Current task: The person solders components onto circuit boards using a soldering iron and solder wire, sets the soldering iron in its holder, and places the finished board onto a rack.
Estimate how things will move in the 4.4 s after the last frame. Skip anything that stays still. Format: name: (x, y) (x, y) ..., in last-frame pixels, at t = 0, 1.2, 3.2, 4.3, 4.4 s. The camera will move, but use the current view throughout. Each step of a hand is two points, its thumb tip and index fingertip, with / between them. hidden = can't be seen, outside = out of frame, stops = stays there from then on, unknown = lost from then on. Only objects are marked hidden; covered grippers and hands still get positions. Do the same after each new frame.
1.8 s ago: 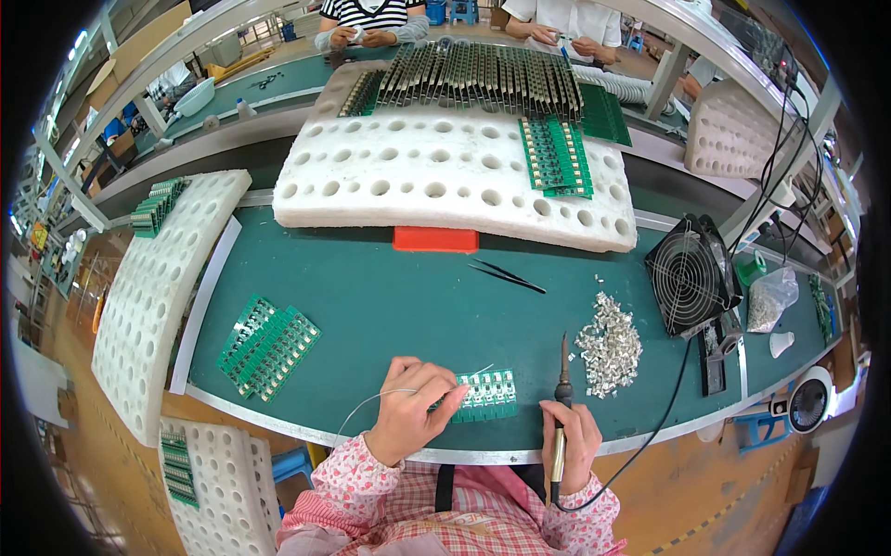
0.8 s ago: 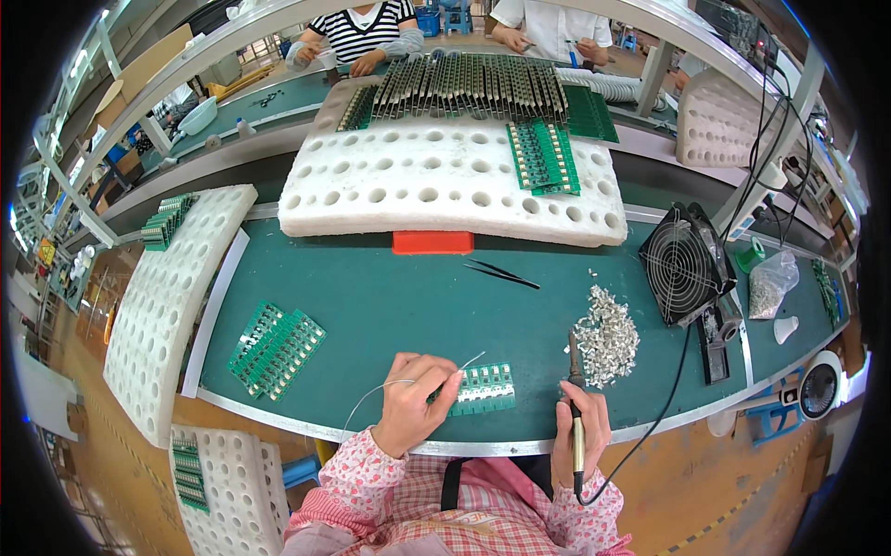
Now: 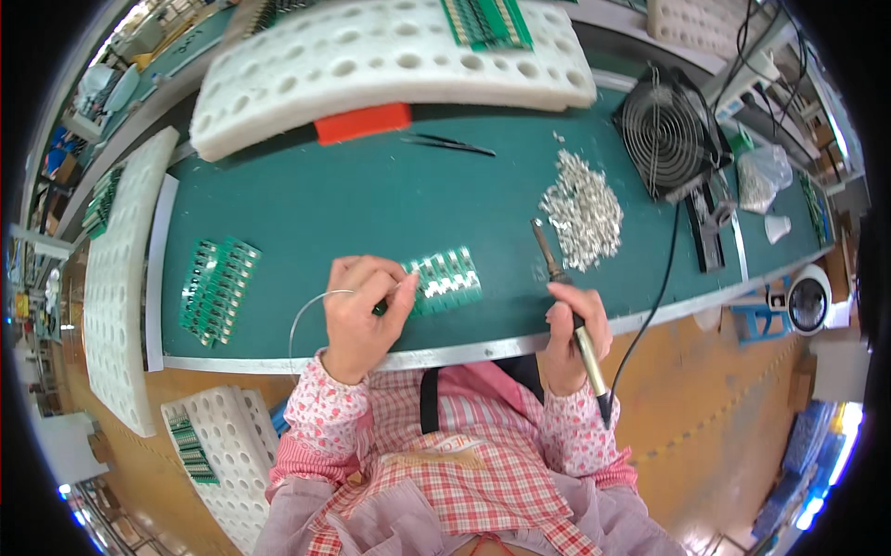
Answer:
soldering iron: (574, 317) (560, 337) stops
solder wire: (338, 291) (364, 294) hidden (388, 304) (388, 304)
left hand: (407, 279)/(394, 297) (426, 325)/(415, 269) unknown
right hand: (551, 303)/(554, 289) (546, 322)/(555, 312) (538, 316)/(548, 308) stops

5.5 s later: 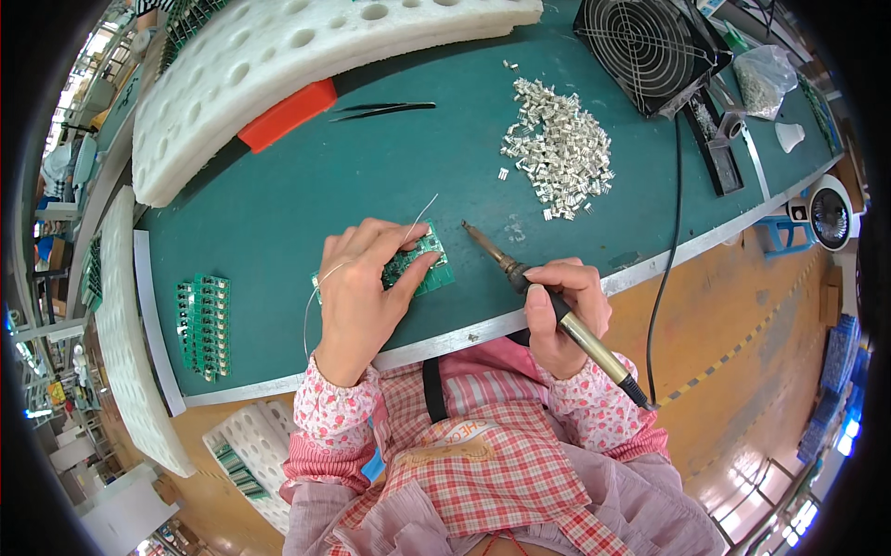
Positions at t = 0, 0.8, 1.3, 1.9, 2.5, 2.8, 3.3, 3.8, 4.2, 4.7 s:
solder wire: (341, 265) (341, 260) (340, 261) (339, 262) (333, 262) (330, 262) (292, 364) (260, 509) (313, 314) (332, 309)
left hand: (425, 260)/(420, 230) (425, 261)/(419, 231) (425, 260)/(419, 230) (422, 259)/(417, 232) (414, 261)/(403, 233) (413, 262)/(405, 235) (214, 442)/(242, 439) unknown

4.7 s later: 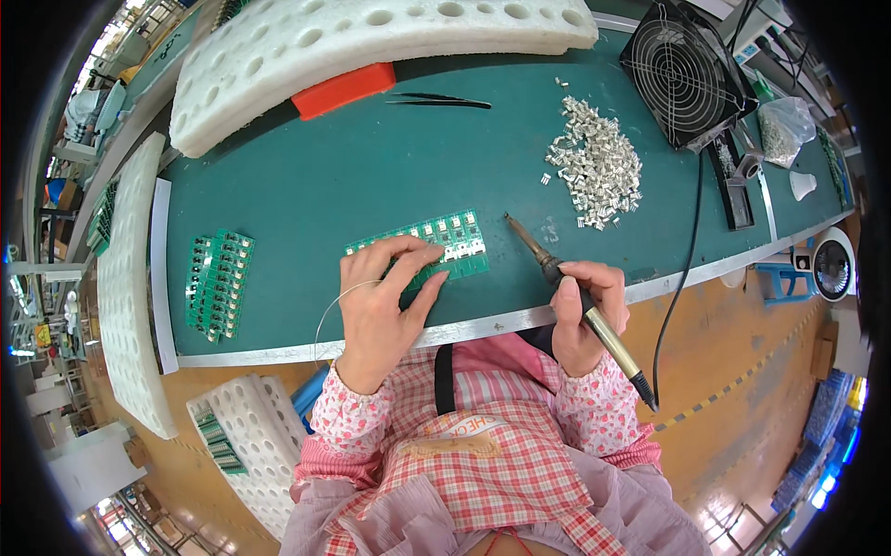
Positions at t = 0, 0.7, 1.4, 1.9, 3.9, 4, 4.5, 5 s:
soldering iron: (575, 297) (579, 283) (547, 251) (504, 233) (545, 334) (539, 339) (552, 340) (534, 334)
solder wire: (359, 285) (309, 325) (286, 300) (291, 294) (403, 310) (402, 308) (379, 302) (386, 301)
left hand: (433, 279)/(434, 253) (381, 305)/(359, 275) (329, 261)/(345, 267) (330, 265)/(352, 303) (462, 285)/(454, 297) (461, 285)/(453, 297) (442, 288)/(433, 304) (447, 286)/(440, 296)
right hand: (555, 281)/(564, 270) (555, 274)/(560, 257) (516, 263)/(520, 233) (477, 276)/(480, 194) (527, 330)/(529, 320) (523, 333)/(524, 327) (536, 333)/(537, 328) (516, 332)/(516, 325)

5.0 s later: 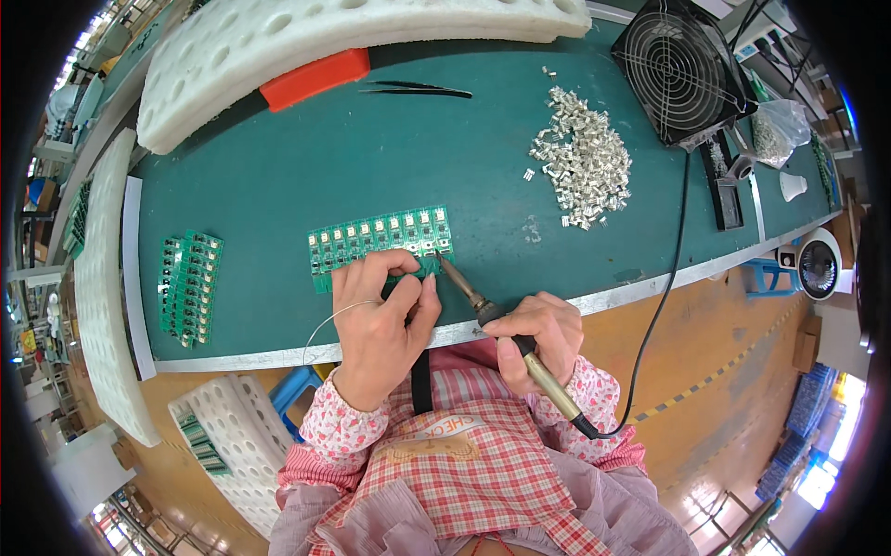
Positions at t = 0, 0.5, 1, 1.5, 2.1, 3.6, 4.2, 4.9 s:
soldering iron: (515, 338) (504, 342) (520, 353) (500, 341) (492, 343) (482, 342) (478, 328) (483, 355)
solder wire: (359, 303) (362, 301) (341, 299) (349, 298) (351, 297) (343, 291) (364, 350) (325, 318)
left hand: (423, 285)/(416, 296) (423, 280)/(415, 291) (403, 289)/(394, 300) (409, 285)/(400, 297) (410, 282)/(401, 294) (397, 279)/(390, 287) (430, 364)/(411, 368) (374, 307)/(362, 323)
right hand: (496, 335)/(496, 328) (493, 335)/(491, 332) (503, 345)/(501, 344) (484, 336)/(483, 332) (478, 337)/(476, 332) (466, 340)/(462, 333) (461, 361)/(448, 347) (464, 350)/(465, 341)

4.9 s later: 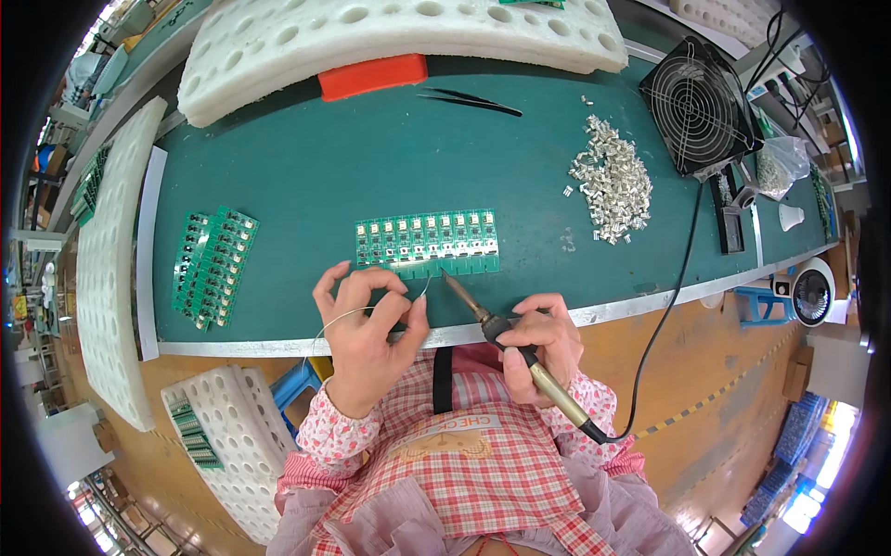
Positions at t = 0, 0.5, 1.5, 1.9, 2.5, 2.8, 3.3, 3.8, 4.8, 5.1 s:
soldering iron: (519, 352) (508, 340) (509, 348) (496, 342) (492, 342) (504, 349) (488, 344) (480, 341) (457, 314) (488, 272)
solder wire: (362, 309) (369, 303) (353, 298) (357, 297) (357, 298) (351, 299) (345, 290) (348, 290) (346, 326) (310, 273)
left hand: (413, 302)/(401, 316) (418, 295)/(409, 305) (400, 296)/(393, 306) (406, 293)/(397, 303) (405, 291)/(398, 301) (399, 294)/(392, 304) (390, 288)/(383, 298) (396, 285)/(389, 293) (397, 329)/(387, 329) (343, 275)/(328, 275)
right hand: (501, 347)/(505, 337) (490, 335)/(496, 325) (490, 343)/(495, 335) (479, 334)/(481, 326) (475, 334)/(479, 329) (486, 340)/(490, 335) (470, 334)/(472, 328) (462, 335)/(465, 327) (440, 337)/(451, 329) (459, 287)/(477, 248)

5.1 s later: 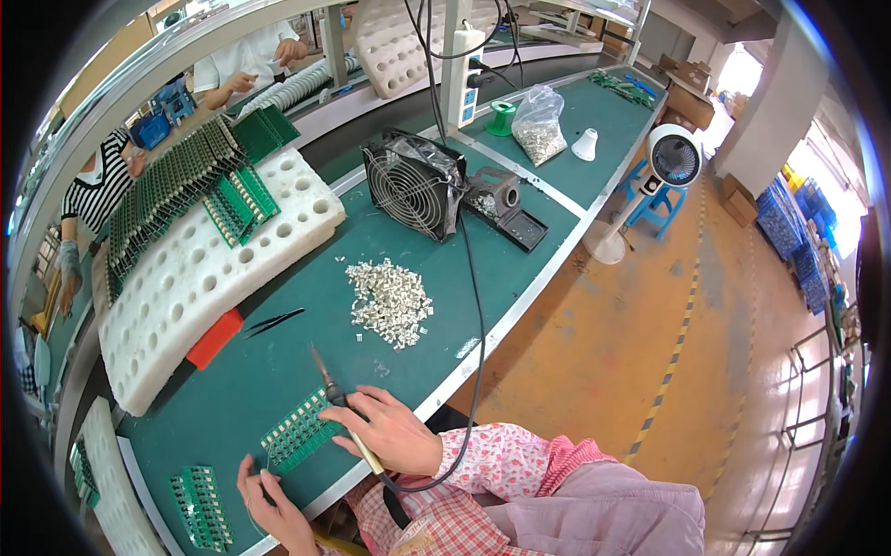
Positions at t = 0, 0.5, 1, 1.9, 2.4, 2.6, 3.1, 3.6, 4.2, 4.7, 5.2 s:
soldering iron: (348, 420) (406, 419) (402, 454) (403, 456) (387, 456) (387, 458) (400, 459) (381, 460) (378, 463) (394, 467) (369, 467)
solder wire: (256, 480) (283, 487) (305, 485) (297, 488) (300, 486) (299, 485) (282, 485) (286, 483) (290, 483) (276, 488) (280, 485)
green circuit board panel: (302, 432) (320, 421) stops
left hand: (276, 472)/(268, 476) (298, 463)/(303, 471) (328, 461)/(327, 471) (319, 465)/(319, 477) (323, 462)/(323, 473) (322, 460)/(321, 471) (310, 468)/(309, 478) (313, 464)/(311, 475) (316, 461)/(313, 467) (301, 467)/(299, 478) (305, 465)/(302, 472)
right hand: (340, 439)/(326, 411) (391, 426)/(378, 405) (385, 453)/(384, 450) (388, 455)/(386, 452) (372, 456)/(371, 451) (373, 458)/(372, 453) (386, 459)/(383, 457) (369, 461)/(366, 456) (366, 465)/(362, 460) (379, 469)/(378, 463) (353, 468)/(350, 462)

